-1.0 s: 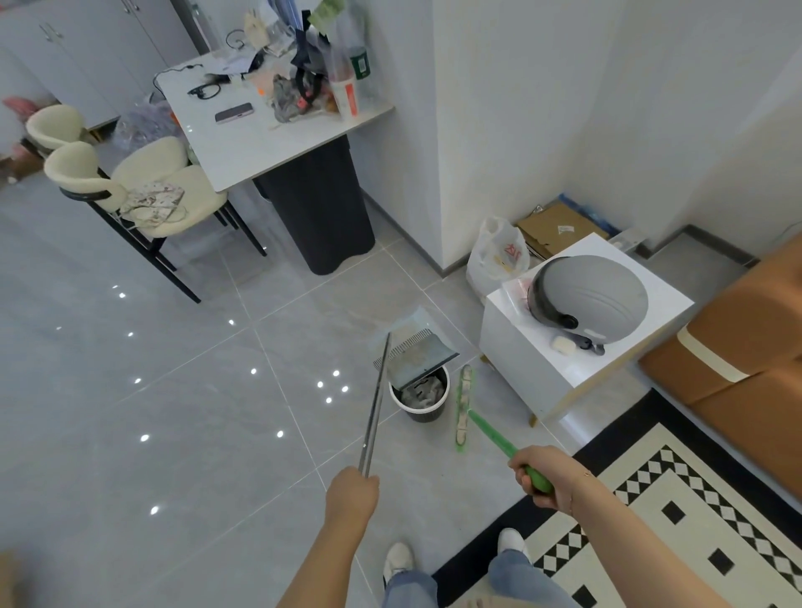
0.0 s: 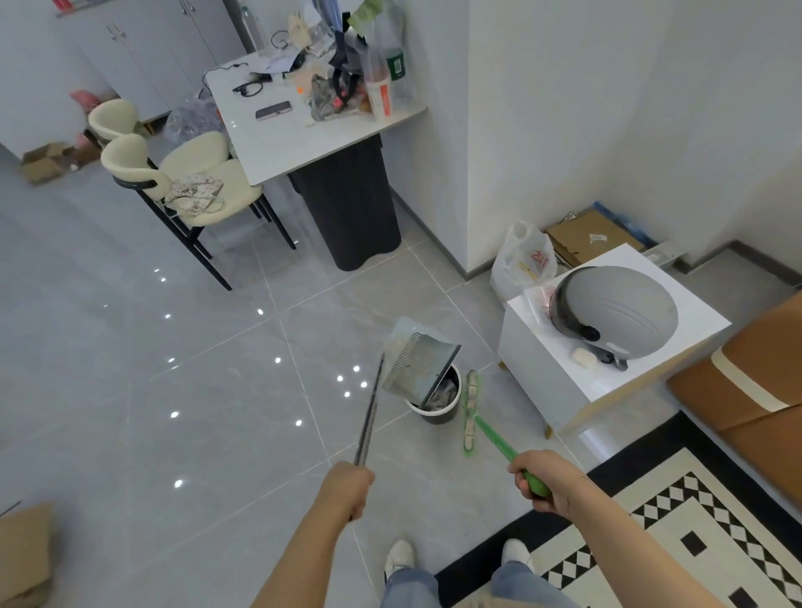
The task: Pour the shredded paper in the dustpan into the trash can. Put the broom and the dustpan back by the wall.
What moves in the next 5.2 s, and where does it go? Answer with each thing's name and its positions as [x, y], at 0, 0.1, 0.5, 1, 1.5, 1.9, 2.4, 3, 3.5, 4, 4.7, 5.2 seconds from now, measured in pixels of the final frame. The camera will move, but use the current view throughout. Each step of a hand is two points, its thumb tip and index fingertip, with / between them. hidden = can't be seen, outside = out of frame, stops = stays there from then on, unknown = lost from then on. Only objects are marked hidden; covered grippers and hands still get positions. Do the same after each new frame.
grey long-handled dustpan: [419, 362] [430, 368] [428, 361] [343, 357] [269, 415] [241, 397] [280, 303] [367, 232] [424, 207] [427, 220] [431, 203] [416, 198]
green broom: [480, 422] [481, 424] [483, 437] [432, 438] [293, 467] [237, 388] [317, 281] [393, 210] [426, 199] [438, 211] [435, 215] [408, 187]
left hand: [363, 482]/[364, 486] [369, 495]/[371, 496] [381, 485]/[379, 490] [304, 442]/[302, 440] [199, 456]/[201, 450] [185, 423]/[187, 415] [237, 296]/[241, 289] [336, 210]/[338, 202] [403, 174]/[403, 166] [427, 176]/[430, 170] [454, 143]/[456, 148] [407, 145]/[410, 143]
right hand: [514, 475]/[516, 472] [514, 475]/[519, 472] [520, 484]/[523, 482] [450, 446]/[454, 441] [320, 400]/[320, 389] [277, 376]/[273, 371] [331, 294]/[330, 286] [396, 233]/[397, 226] [420, 214]/[421, 212] [427, 221]/[429, 230] [425, 224]/[426, 234] [425, 191]/[428, 195]

